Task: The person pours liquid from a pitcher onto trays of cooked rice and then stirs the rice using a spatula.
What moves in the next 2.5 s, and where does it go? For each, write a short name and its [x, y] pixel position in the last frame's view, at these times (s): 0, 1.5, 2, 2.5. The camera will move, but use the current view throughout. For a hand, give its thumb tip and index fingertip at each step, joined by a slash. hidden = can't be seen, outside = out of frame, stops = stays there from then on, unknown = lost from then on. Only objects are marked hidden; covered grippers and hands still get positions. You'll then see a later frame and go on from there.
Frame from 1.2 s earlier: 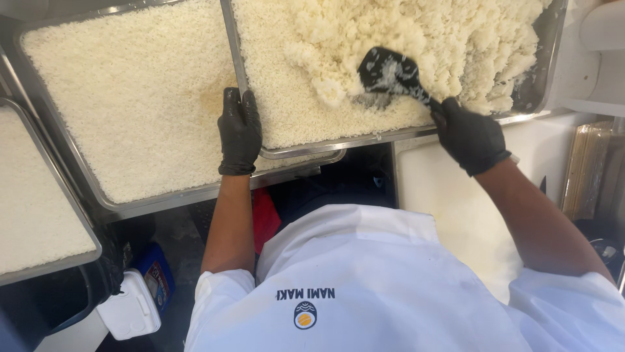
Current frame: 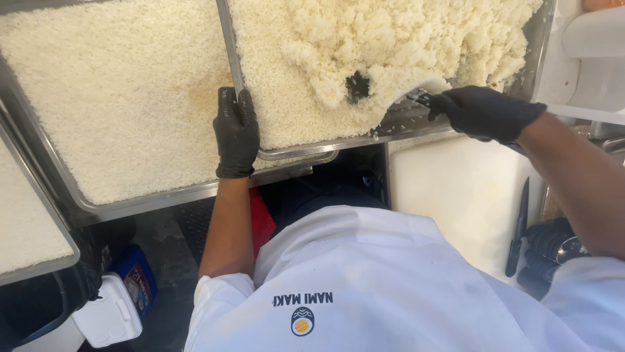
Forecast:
black rice spatula: [395, 92] [412, 34] [410, 26] [427, 88]
left hand: [244, 93]/[244, 97] [239, 89]/[238, 94] [231, 88]/[229, 93] [228, 88]/[228, 93]
right hand: [431, 105]/[435, 124] [440, 104]/[451, 101] [416, 93]/[421, 94] [449, 139]/[459, 135]

